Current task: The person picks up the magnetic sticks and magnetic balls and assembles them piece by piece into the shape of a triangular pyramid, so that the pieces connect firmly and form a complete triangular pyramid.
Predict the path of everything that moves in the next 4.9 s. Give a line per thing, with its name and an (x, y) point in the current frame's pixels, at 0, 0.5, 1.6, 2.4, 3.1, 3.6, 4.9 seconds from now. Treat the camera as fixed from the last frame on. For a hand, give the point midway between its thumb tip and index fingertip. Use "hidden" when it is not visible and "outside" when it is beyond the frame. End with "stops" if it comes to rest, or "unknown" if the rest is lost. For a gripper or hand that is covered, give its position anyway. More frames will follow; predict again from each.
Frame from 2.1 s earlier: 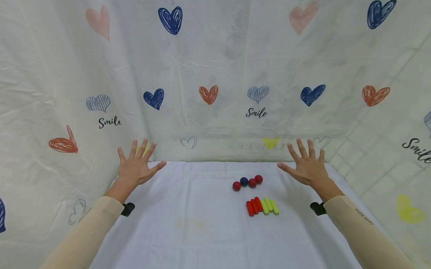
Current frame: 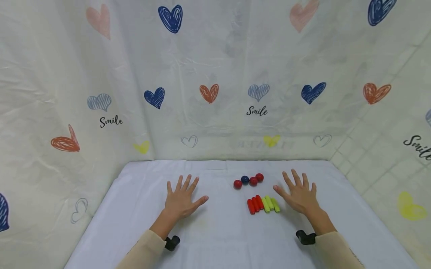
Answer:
red magnetic ball: (238, 185) (238, 185) (238, 184) (234, 189) (224, 194) (223, 195) (212, 200)
yellow magnetic stick: (275, 205) (275, 205) (280, 200) (275, 195) (249, 193) (235, 195) (223, 198)
left hand: (208, 188) (230, 187) (245, 184) (241, 189) (231, 195) (230, 196) (221, 203)
right hand: (285, 181) (281, 188) (286, 201) (281, 196) (256, 195) (241, 196) (246, 192)

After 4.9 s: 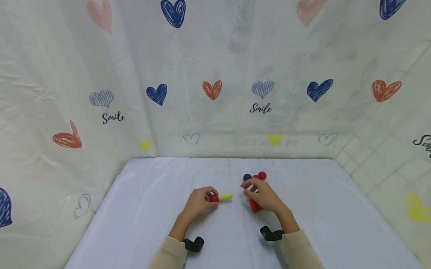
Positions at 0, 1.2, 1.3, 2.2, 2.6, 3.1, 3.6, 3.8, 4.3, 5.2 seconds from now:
red magnetic ball: (214, 198) (211, 198) (211, 198) (211, 197) (212, 197) (212, 197) (212, 197) (212, 197) (212, 198) (210, 211)
red magnetic ball: (262, 176) (262, 176) (262, 176) (267, 175) (264, 176) (248, 184) (236, 190) (234, 192) (234, 192) (226, 194)
right hand: (249, 190) (271, 175) (270, 175) (271, 175) (268, 177) (253, 186) (240, 192) (238, 194) (238, 194) (246, 185)

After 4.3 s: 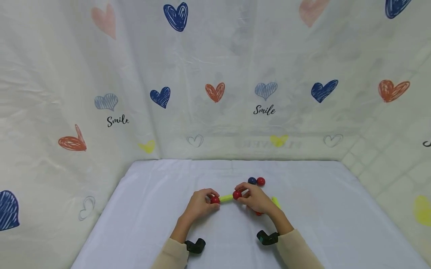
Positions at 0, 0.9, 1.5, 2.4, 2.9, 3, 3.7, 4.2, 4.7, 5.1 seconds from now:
red magnetic ball: (215, 200) (214, 214) stops
red magnetic ball: (237, 195) (229, 196) (225, 195) stops
yellow magnetic stick: (276, 202) (276, 202) (276, 202) (281, 202) (281, 201) (280, 200) (267, 196) (246, 199) (231, 200) (229, 201)
right hand: (242, 196) (250, 188) (277, 188) (287, 200) (287, 202) (287, 201) (273, 195) (252, 200) (238, 201) (235, 203)

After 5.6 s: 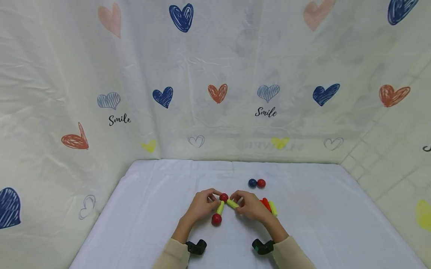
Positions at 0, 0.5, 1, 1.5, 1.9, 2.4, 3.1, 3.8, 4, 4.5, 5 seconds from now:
red magnetic ball: (216, 220) (222, 227) (221, 226) (226, 225) stops
red magnetic ball: (261, 183) (261, 183) (261, 183) (261, 183) (261, 183) (261, 183) (261, 184) (265, 183) (264, 185) (248, 195) (238, 200)
right hand: (238, 206) (238, 207) (237, 206) (246, 196) (264, 184) (269, 181) (265, 183) (270, 183) (268, 186) (253, 196) (243, 202)

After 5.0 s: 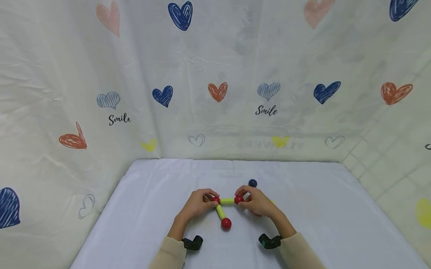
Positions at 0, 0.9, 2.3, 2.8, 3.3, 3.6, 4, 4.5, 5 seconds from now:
red magnetic ball: (226, 223) (228, 222) (231, 220) stops
yellow magnetic stick: hidden hidden (278, 207) (278, 206) (276, 200) (270, 198) (257, 201) (242, 203) (235, 205)
right hand: (243, 201) (252, 195) (282, 203) (281, 205) (280, 196) (274, 195) (261, 197) (247, 200) (240, 203)

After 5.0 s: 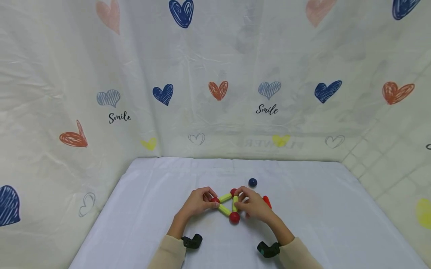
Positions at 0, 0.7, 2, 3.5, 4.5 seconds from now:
red magnetic ball: (234, 217) (234, 218) (238, 218) (239, 207) (239, 207)
red magnetic stick: (267, 201) (267, 201) hidden (271, 201) (250, 194)
right hand: (240, 202) (241, 203) (245, 199) (275, 200) (255, 192)

